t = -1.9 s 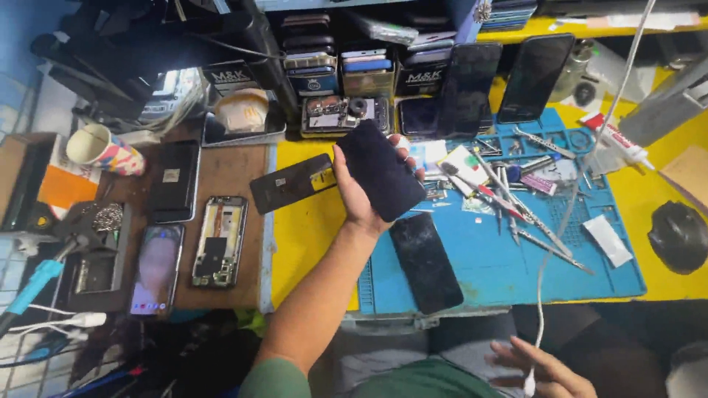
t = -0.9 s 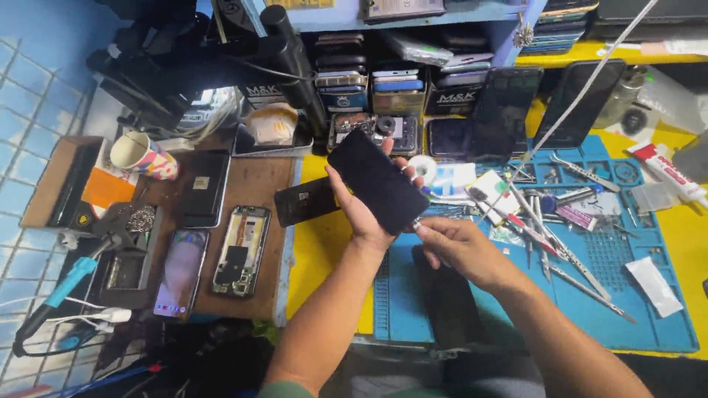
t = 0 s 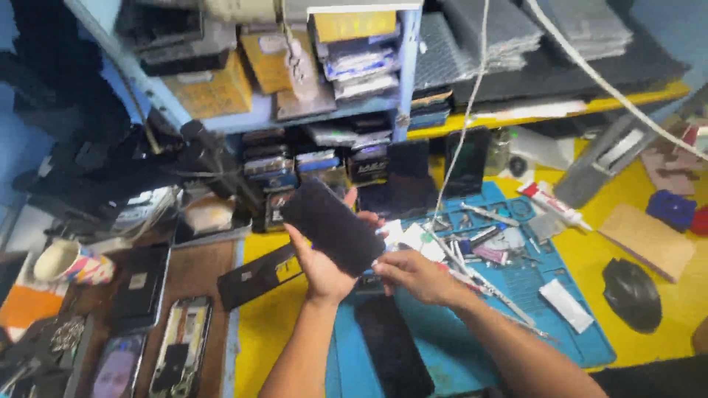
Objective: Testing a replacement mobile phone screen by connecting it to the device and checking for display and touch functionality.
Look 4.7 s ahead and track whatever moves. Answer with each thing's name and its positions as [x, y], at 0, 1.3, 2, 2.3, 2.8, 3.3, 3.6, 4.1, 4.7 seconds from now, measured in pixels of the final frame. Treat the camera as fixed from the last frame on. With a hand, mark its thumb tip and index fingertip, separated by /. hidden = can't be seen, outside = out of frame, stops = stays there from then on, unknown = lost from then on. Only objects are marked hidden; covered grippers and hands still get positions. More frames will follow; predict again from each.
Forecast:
black smartphone with blue rim: [332, 228] [341, 233] [342, 231] [344, 228] [356, 225] [339, 238] stops
white charging cable: [446, 186] [447, 196] [419, 234] [427, 236] [438, 214] [451, 189] [444, 178] stops
left hand: [283, 228]/[352, 193] [310, 234]/[366, 213] [310, 228]/[358, 213] [317, 228]/[359, 213] [327, 225]/[353, 216] [307, 242]/[364, 223] stops
right hand: [374, 266]/[371, 277] [376, 284]/[379, 283] [387, 277]/[390, 277] [393, 272]/[399, 270] [393, 275]/[398, 275] [377, 289]/[380, 286] stops

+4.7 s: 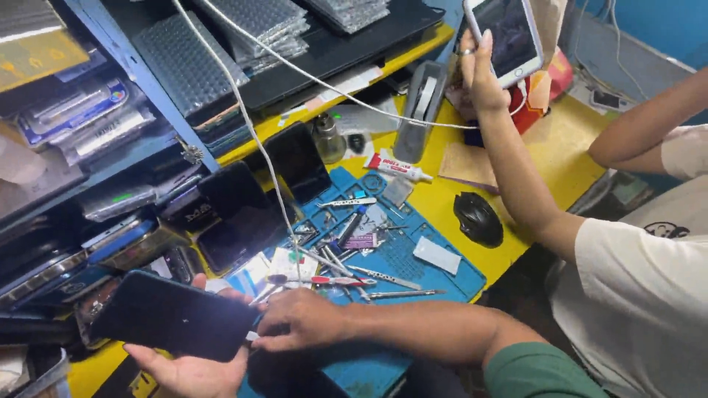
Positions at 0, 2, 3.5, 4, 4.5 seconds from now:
white charging cable: [275, 188] [277, 195] hidden [281, 179] [244, 219]
right hand: [257, 350]/[258, 340] [268, 339]/[253, 331] unknown

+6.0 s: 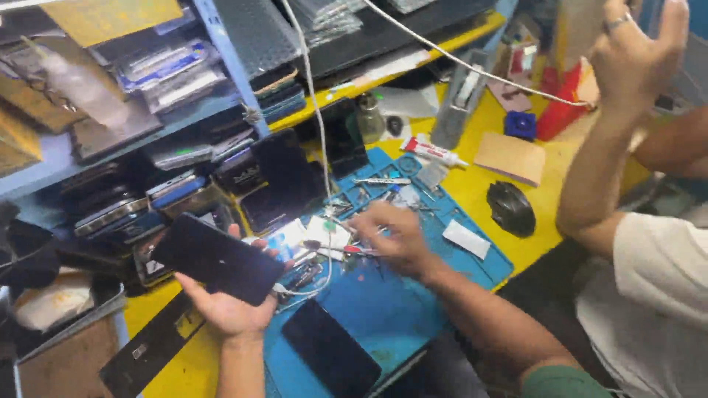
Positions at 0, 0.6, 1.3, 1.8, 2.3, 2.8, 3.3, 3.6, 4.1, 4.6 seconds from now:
left hand: [179, 272]/[235, 229] [185, 271]/[249, 230] stops
right hand: [359, 222]/[349, 232] [500, 217]/[506, 190] [500, 213]/[511, 188] [501, 210]/[509, 188] [499, 210]/[509, 182] stops

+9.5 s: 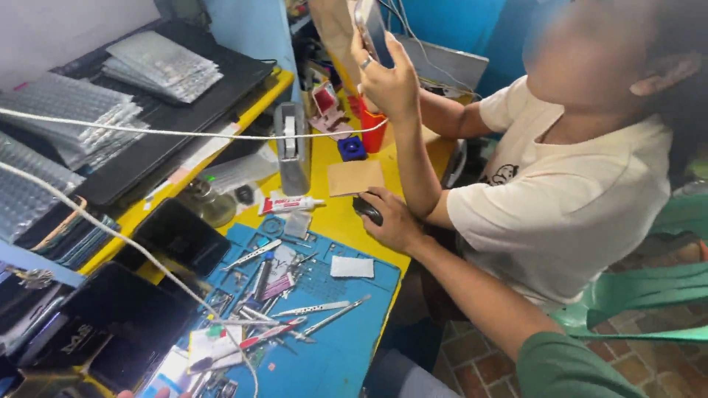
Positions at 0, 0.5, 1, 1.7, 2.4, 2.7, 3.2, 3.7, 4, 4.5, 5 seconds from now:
right hand: [364, 219]/[360, 196] [364, 220]/[362, 195] [366, 220]/[356, 196] [361, 228]/[358, 200] [367, 229]/[358, 211] [368, 230]/[358, 212] [367, 229]/[356, 210] stops

